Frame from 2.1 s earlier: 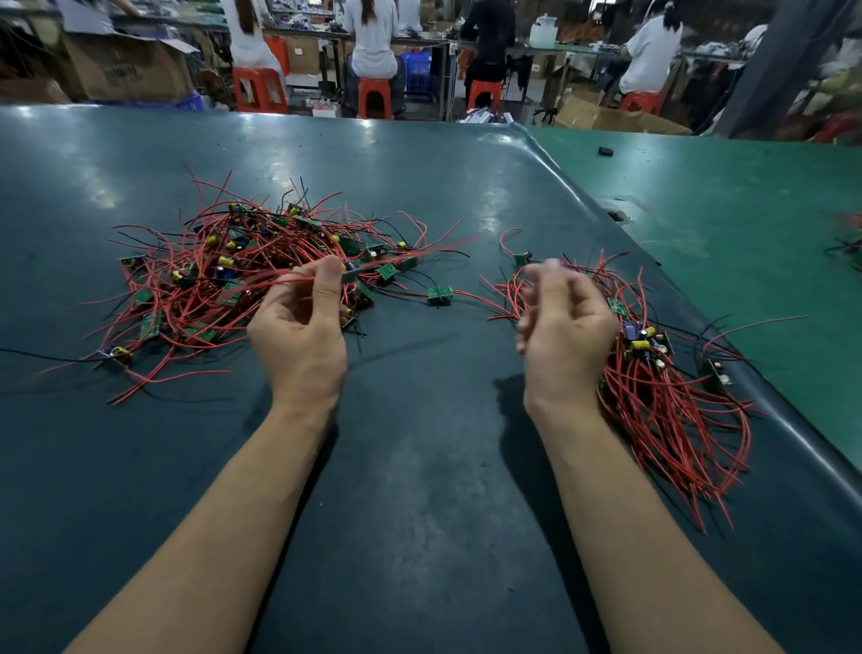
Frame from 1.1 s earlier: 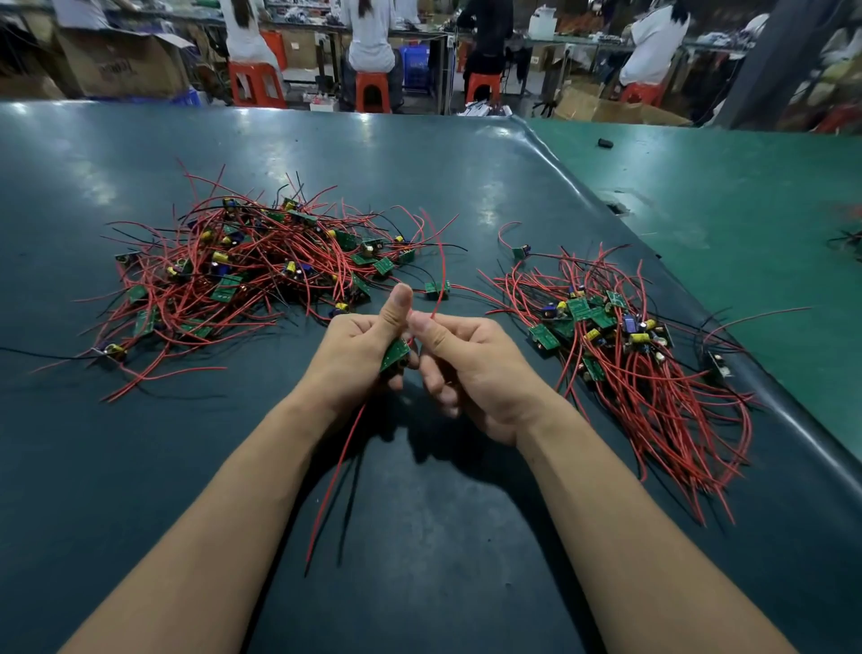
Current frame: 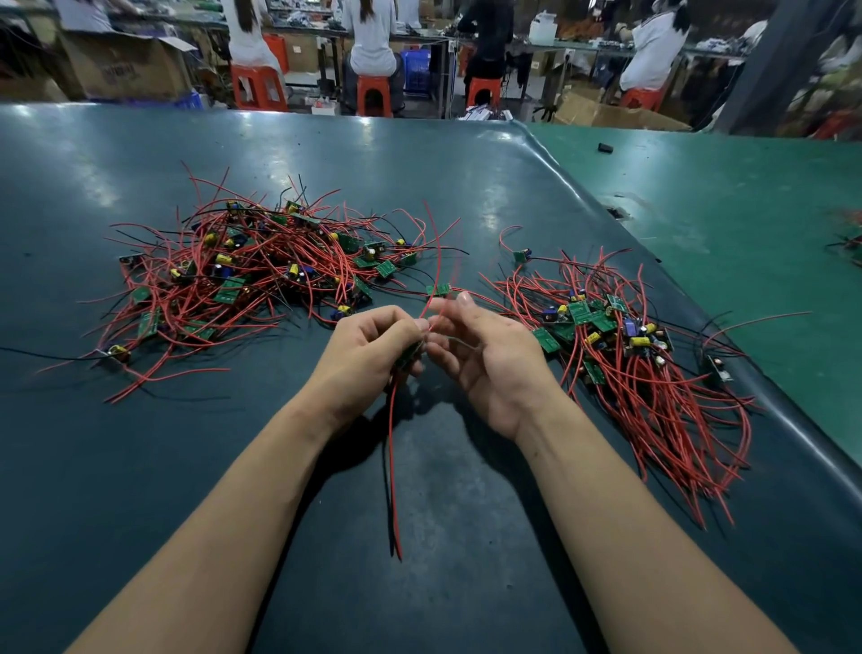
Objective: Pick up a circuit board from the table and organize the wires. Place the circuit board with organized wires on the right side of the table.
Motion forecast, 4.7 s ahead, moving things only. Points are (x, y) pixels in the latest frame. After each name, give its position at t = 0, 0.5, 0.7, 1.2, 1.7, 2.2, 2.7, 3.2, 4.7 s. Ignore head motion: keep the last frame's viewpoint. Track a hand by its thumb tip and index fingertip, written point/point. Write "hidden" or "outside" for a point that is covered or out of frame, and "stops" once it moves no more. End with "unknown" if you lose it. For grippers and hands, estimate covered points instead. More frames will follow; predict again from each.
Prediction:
small green circuit board with red and black wires: (408, 356) (412, 365) (410, 365) (409, 370) (410, 381) (409, 382) (408, 372) (405, 365) (597, 298)
left hand: (423, 322)/(419, 348) (442, 336)/(438, 359) (442, 337)/(433, 361) (449, 344)/(440, 369) (454, 357)/(443, 383) (452, 359)/(440, 386) (438, 342)/(429, 369) (439, 335)/(425, 362) (368, 279)/(386, 292)
right hand: (451, 294)/(427, 307) (436, 308)/(420, 329) (460, 297)/(445, 317) (483, 291)/(474, 310) (497, 293)/(524, 323) (511, 285)/(537, 326) (532, 271)/(511, 282) (463, 288)/(446, 304) (561, 275)/(553, 306)

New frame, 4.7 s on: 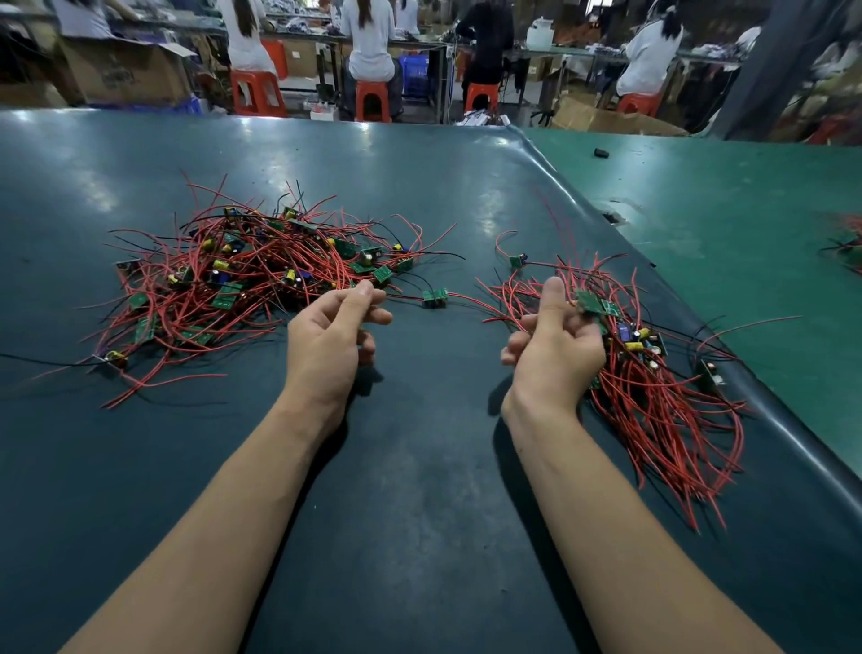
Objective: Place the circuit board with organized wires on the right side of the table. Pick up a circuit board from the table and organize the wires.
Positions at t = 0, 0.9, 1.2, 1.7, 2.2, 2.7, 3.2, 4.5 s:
small green circuit board with red and black wires: hidden hidden (263, 311) (280, 308) (284, 324) (364, 336) (431, 345) (402, 320)
small green circuit board with splayed red and black wires: hidden hidden hidden hidden hidden hidden (392, 380) (262, 349)
left hand: (364, 284)/(381, 297) (269, 322)/(243, 309) (271, 317)/(228, 297) (271, 312)/(269, 311) (319, 288)/(281, 279) (495, 417)/(469, 381) (419, 357)/(408, 303) (422, 320)/(423, 313)
right hand: (554, 280)/(547, 311) (493, 294)/(480, 311) (499, 298)/(494, 307) (508, 308)/(504, 318) (488, 309)/(484, 319) (438, 341)/(417, 308) (464, 316)/(462, 317) (441, 308)/(444, 306)

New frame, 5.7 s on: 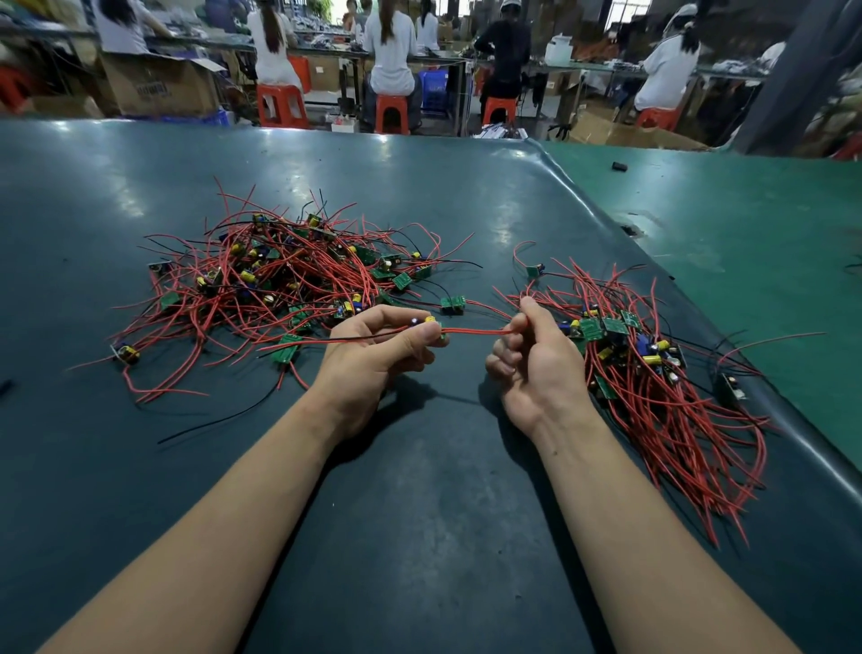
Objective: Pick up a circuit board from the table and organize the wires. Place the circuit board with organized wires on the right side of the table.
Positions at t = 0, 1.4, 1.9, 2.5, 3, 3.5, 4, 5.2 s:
small green circuit board with red and black wires: (423, 324) (400, 311) (467, 302) (450, 301) (440, 313) (436, 314) (431, 321) (485, 286)
left hand: (435, 331)/(429, 323) (402, 298)/(395, 306) (413, 288)/(436, 322) (435, 313)/(448, 332) (442, 326)/(436, 316) (441, 317)/(435, 316) (425, 325)/(413, 332) (302, 283)/(343, 290)
right hand: (522, 295)/(513, 320) (412, 347)/(409, 298) (465, 289)/(455, 282) (469, 296)/(439, 299) (456, 308)/(442, 300) (478, 291)/(471, 299) (566, 288)/(542, 292) (482, 292)/(486, 288)

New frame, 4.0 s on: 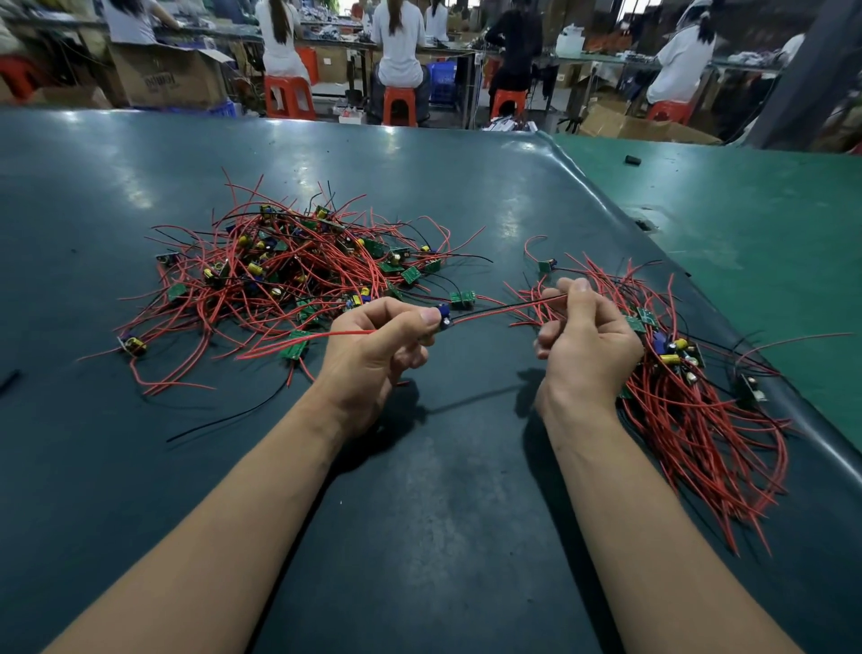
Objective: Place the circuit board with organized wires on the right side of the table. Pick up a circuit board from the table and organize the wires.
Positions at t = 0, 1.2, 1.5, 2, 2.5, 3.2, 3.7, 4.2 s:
small green circuit board with red and black wires: (442, 316) (499, 281) (640, 312) stops
small green circuit board with red and black wires: (358, 301) (358, 301) (358, 301) (358, 301) (377, 318) (462, 298) (527, 333) (502, 355)
left hand: (436, 320)/(423, 326) (310, 275)/(351, 283) (373, 282)/(384, 299) (361, 321)/(332, 298) (371, 320)/(359, 308) (427, 297)/(427, 291) (481, 374)/(428, 402) (514, 385)/(489, 347)
right hand: (581, 283)/(556, 287) (495, 287)/(500, 282) (613, 293)/(599, 311) (578, 300)/(545, 314) (562, 303)/(534, 317) (484, 284)/(460, 315) (537, 276)/(522, 284) (509, 285)/(493, 327)

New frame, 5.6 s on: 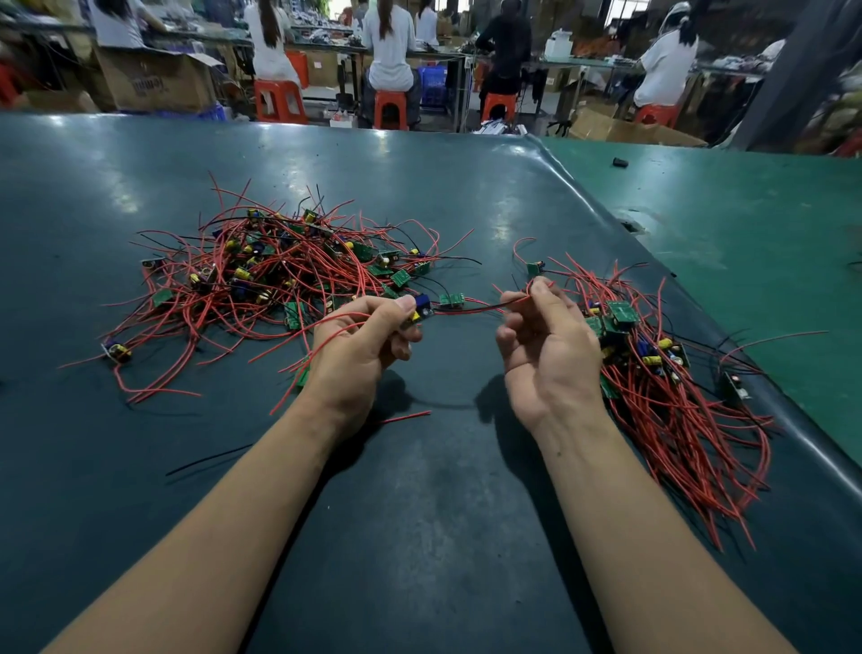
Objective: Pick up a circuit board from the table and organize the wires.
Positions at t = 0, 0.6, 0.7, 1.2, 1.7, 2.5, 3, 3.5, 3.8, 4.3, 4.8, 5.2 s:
small green circuit board with red and black wires: (419, 307) (439, 317) (439, 317) (448, 327) (447, 329) (432, 321) (440, 325) (433, 327) (425, 319) (428, 320) (423, 329) (370, 309)
left hand: (413, 301)/(412, 318) (434, 314)/(431, 329) (435, 315)/(430, 332) (447, 320)/(442, 339) (442, 325)/(439, 342) (430, 316)/(425, 338) (435, 325)/(427, 347) (430, 323)/(417, 346) (419, 315)/(408, 339) (427, 316)/(413, 341) (419, 328)/(391, 339) (366, 286)/(348, 293)
right hand: (530, 284)/(536, 283) (497, 298)/(490, 291) (509, 298)/(502, 288) (530, 308)/(526, 282) (551, 307)/(547, 279) (522, 289)/(504, 293) (546, 292)/(524, 290) (538, 293)/(530, 286) (541, 292)/(535, 273) (502, 285)/(477, 297) (549, 285)/(538, 308) (491, 291)/(490, 273)

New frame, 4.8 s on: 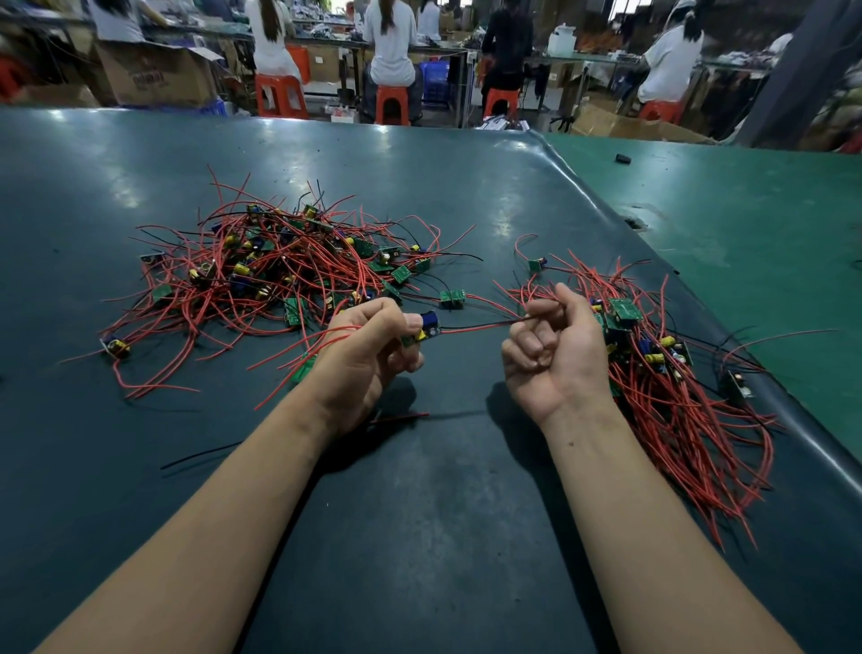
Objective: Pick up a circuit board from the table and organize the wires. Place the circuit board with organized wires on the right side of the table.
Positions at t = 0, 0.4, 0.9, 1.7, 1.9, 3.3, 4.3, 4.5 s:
small green circuit board with red and black wires: (424, 326) (371, 305) (480, 284) (455, 310) (445, 309) (431, 321) (608, 310) (608, 310)
left hand: (420, 324)/(391, 335) (367, 282)/(349, 289) (425, 318)/(435, 319) (452, 315)/(452, 314) (442, 310)/(441, 318) (429, 321)/(405, 334) (350, 315)/(339, 308) (338, 312)/(338, 311)
right hand: (551, 282)/(541, 305) (493, 288)/(492, 269) (493, 285)/(486, 274) (473, 287)/(436, 293) (516, 281)/(482, 287) (405, 331)/(406, 312) (557, 304)/(527, 312) (536, 309)/(532, 308)

